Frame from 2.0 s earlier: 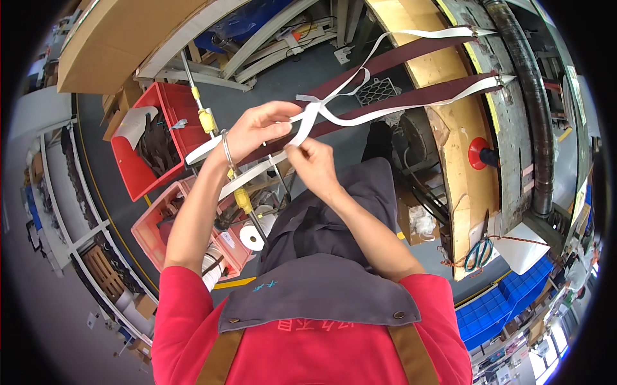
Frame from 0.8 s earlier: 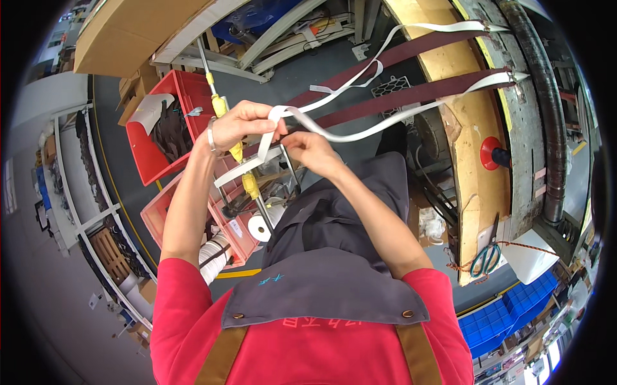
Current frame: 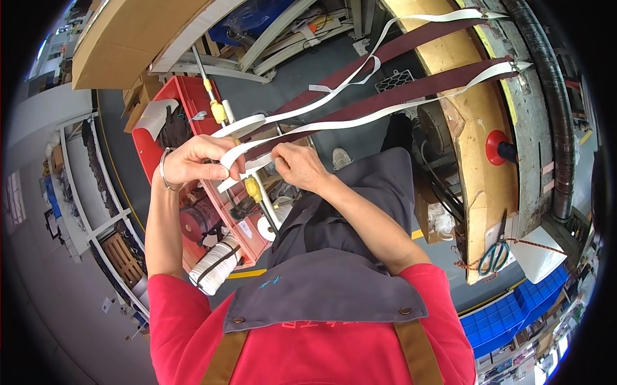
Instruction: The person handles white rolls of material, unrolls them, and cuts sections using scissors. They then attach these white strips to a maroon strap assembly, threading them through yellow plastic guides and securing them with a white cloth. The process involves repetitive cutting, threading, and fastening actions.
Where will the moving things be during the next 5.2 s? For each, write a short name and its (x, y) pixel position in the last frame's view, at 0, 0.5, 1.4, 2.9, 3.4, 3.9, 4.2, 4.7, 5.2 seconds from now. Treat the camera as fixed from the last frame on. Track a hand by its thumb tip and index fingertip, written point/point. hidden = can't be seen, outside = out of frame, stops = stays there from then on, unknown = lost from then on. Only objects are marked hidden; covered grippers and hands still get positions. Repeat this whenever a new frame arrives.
white tape strip: (352, 123) (345, 122) (342, 118) (377, 126) (375, 118) (367, 103) (340, 157) (363, 131) (372, 108)
white tape strip: (362, 67) (362, 67) (362, 67) (381, 44) (369, 52) (376, 46) (355, 55) (372, 56) (365, 63)
translucent tape backing strips: (373, 70) (373, 70) (373, 70) (372, 66) (272, 118) (244, 132) (245, 134) (256, 131) (364, 79)
narrow white tape roll: (246, 170) (243, 175) (239, 176) (222, 177) stops
left hand: (227, 178)/(235, 179) (221, 183)/(232, 182) (229, 137)/(220, 131) (362, 83)/(357, 82) (306, 74)/(298, 78) (294, 93)/(301, 89) (291, 100)/(293, 105) (312, 103)/(308, 108) (317, 145)/(308, 141)
right hand: (279, 160)/(275, 155) (265, 163)/(259, 161) (261, 164)/(260, 161) (298, 219)/(279, 208) (219, 255)/(195, 231) (227, 220)/(214, 189) (246, 212)/(234, 180) (287, 164)/(270, 142) (295, 116)/(277, 109)

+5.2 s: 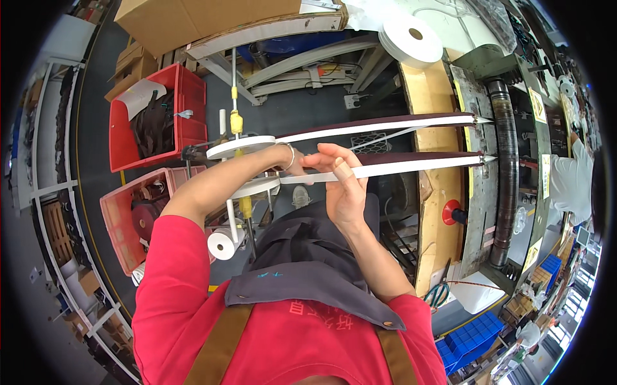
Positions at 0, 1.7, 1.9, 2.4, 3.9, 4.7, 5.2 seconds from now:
translucent tape backing strips: (371, 141) (279, 193) (281, 173) (268, 205) (257, 238) (222, 259) (238, 234)
left hand: (306, 180)/(298, 175) (268, 149)/(274, 162) (263, 140)/(260, 159) (257, 147)/(264, 162) (286, 180)/(323, 202) (248, 209)/(250, 217) (260, 189)/(271, 198)
right hand: (340, 160)/(321, 147) (272, 180)/(273, 176) (254, 233)/(259, 229) (277, 200)/(278, 195) (259, 226)/(252, 221) (267, 265)/(263, 192) (271, 225)/(255, 215)

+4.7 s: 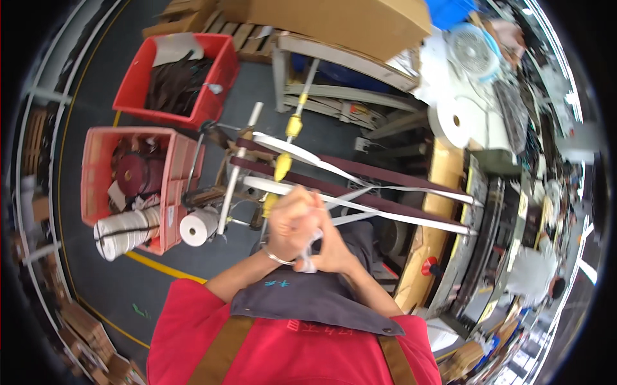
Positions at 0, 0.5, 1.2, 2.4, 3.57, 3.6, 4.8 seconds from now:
translucent tape backing strips: (308, 252) (295, 230) (294, 225) (293, 226) (210, 190) (207, 189) (275, 210)
left hand: (315, 213)/(310, 220) (298, 196)/(306, 208) (288, 173)/(285, 209) (287, 233)/(277, 223) (189, 157)/(207, 160) (188, 154)/(207, 156) (277, 198)/(275, 189)
right hand: (292, 268)/(308, 201) (304, 232)/(298, 219) (337, 215)/(354, 189) (349, 194)/(350, 185) (327, 205)/(321, 192) (326, 206)/(320, 192) (336, 198)/(334, 185)

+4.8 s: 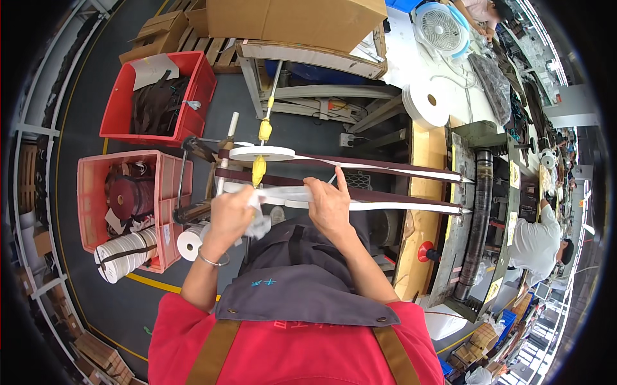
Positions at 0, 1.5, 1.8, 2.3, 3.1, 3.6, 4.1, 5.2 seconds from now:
translucent tape backing strips: (255, 214) (272, 216) (235, 193) (203, 186) (225, 173) (251, 211) (237, 143) (275, 211)
left hand: (255, 201)/(252, 193) (264, 206)/(267, 195) (227, 167)/(231, 165) (189, 156)/(201, 142) (209, 155)/(216, 144) (264, 194)/(266, 171) (216, 128)/(220, 114) (279, 193)/(279, 189)
right hand: (314, 194)/(309, 181) (312, 186)/(308, 177) (304, 188)/(304, 180) (302, 186)/(298, 175) (306, 179)/(308, 177) (309, 169)/(304, 162) (300, 179)/(300, 175) (315, 177)/(312, 169)

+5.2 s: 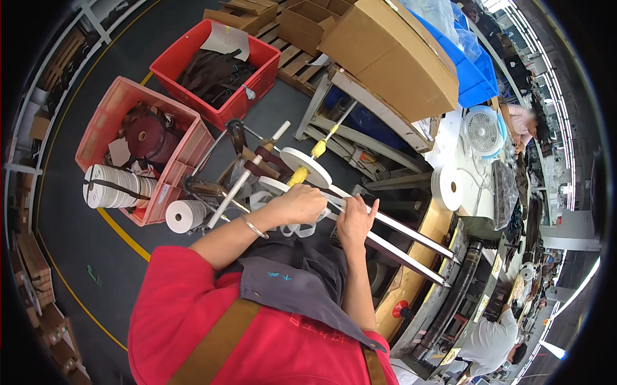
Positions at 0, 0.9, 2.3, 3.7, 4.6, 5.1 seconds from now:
translucent tape backing strips: (301, 221) (321, 185) (281, 181) (250, 211) (267, 154) (292, 208)
left hand: (314, 208)/(314, 204) (321, 184)/(325, 174) (278, 159)/(292, 163) (250, 216)/(259, 207) (252, 160)/(283, 156) (284, 208)/(282, 209)
right hand: (346, 208)/(347, 201) (338, 205)/(342, 202) (286, 193)/(301, 163) (262, 218)/(262, 184) (316, 188)/(320, 182) (319, 189)/(321, 182)

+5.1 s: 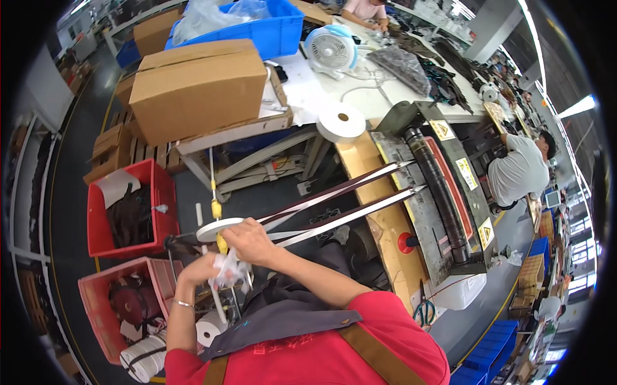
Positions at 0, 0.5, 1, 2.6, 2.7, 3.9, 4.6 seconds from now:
translucent tape backing strips: (231, 269) (196, 222) (208, 257) (217, 247) (215, 243) (222, 225) (216, 216)
left hand: (229, 274)/(231, 274) (198, 227)/(198, 219) (194, 263)/(214, 245) (203, 238)/(226, 236) (200, 235)/(224, 231) (213, 234)/(217, 231) (213, 229)/(216, 225)
right hand: (233, 241)/(227, 236) (231, 249)/(231, 246) (245, 239)/(242, 232) (250, 238)/(244, 231) (250, 238)/(244, 232) (239, 246)/(233, 243) (237, 251)/(236, 248)

